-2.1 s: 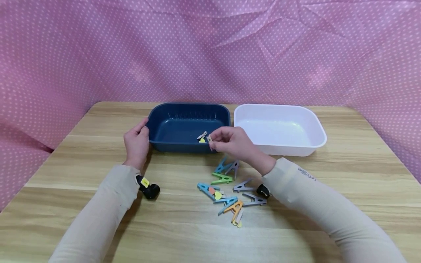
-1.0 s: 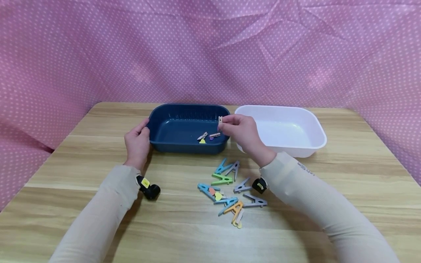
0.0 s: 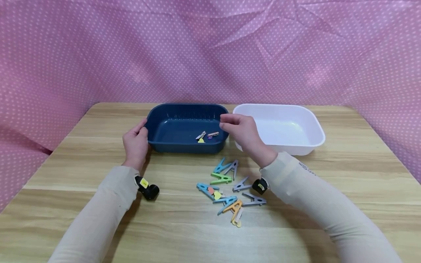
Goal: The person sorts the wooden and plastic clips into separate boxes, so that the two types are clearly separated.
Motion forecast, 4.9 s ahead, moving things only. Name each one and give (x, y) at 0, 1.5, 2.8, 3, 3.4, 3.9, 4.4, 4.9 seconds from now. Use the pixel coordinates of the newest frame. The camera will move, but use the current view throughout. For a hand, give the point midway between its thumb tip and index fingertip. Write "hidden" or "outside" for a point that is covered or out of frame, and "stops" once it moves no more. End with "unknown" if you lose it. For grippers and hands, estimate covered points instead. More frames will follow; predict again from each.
wooden clip with orange heart: (212, 191) (212, 191) (212, 191) (213, 192) (214, 192) (212, 185) (210, 178) (210, 171)
blue plastic clip: (205, 189) (205, 189) (205, 189) (205, 189) (205, 189) (203, 186) (187, 187) (187, 187)
right hand: (217, 120) (213, 171) (214, 193) (213, 191) (213, 191) (212, 186) (211, 175) (212, 170)

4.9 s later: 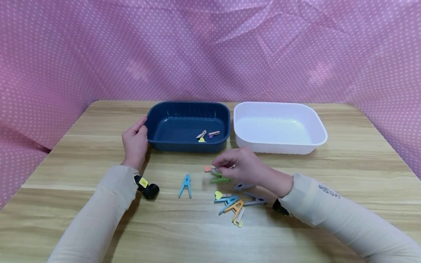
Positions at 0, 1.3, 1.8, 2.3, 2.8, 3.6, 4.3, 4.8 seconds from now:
wooden clip with orange heart: (210, 169) (219, 140) (222, 128) (218, 120) (209, 141) stops
right hand: (212, 168) (223, 141) (224, 128) (221, 120) (219, 115) (218, 125) (217, 139) (218, 149)

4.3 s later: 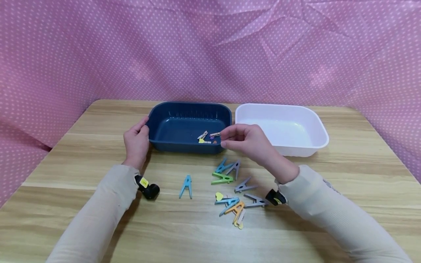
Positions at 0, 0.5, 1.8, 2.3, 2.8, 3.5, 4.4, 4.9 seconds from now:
wooden clip with yellow heart: (220, 197) (220, 197) (220, 197) (220, 197) (220, 197) (220, 196) (219, 189) (218, 182)
right hand: (218, 140) (219, 151) (216, 187) (215, 197) (213, 197) (214, 198) (213, 192) (214, 184)

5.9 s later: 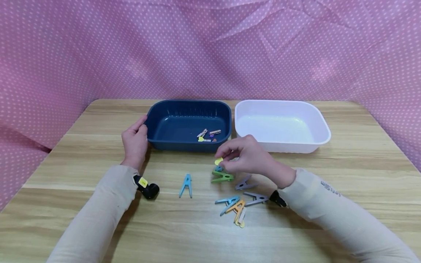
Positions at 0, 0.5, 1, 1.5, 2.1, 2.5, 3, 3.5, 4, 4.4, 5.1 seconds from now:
wooden clip with yellow heart: (220, 161) (222, 149) (225, 138) (223, 129) (219, 121) (215, 130) hidden hidden hidden hidden hidden
right hand: (216, 161) (218, 148) (221, 134) (220, 124) (216, 115) (214, 112) (217, 113) (219, 118) (225, 124) (230, 134) (236, 157)

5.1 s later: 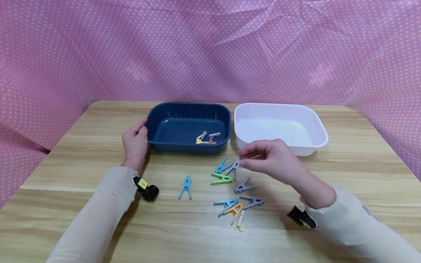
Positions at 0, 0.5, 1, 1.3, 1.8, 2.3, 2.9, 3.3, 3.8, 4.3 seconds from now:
wooden clip with pale yellow heart: (240, 222) (240, 222) (240, 222) (240, 222) (240, 220) (241, 219) (241, 217) (240, 215) (237, 214) (234, 201)
right hand: (236, 160) (234, 185) (239, 204) (237, 212) (234, 217) (232, 214) (232, 212) (233, 211) (232, 212) (232, 198)

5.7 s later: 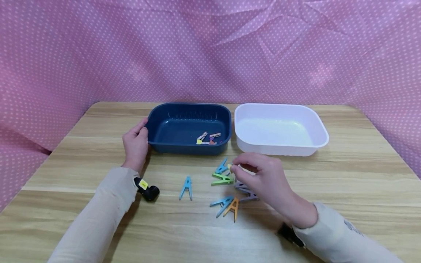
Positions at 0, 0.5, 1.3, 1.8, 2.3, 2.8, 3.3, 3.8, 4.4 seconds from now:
wooden clip with pale yellow heart: (230, 168) (227, 156) (221, 126) (221, 115) (216, 115) (218, 136) stops
left hand: (143, 122) (143, 122) (143, 122) (144, 122) (144, 122) (143, 120) (140, 115) (170, 138) (193, 183)
right hand: (229, 166) (226, 154) (221, 125) (220, 111) (215, 107) (230, 97) (266, 91) (299, 97) (320, 110)

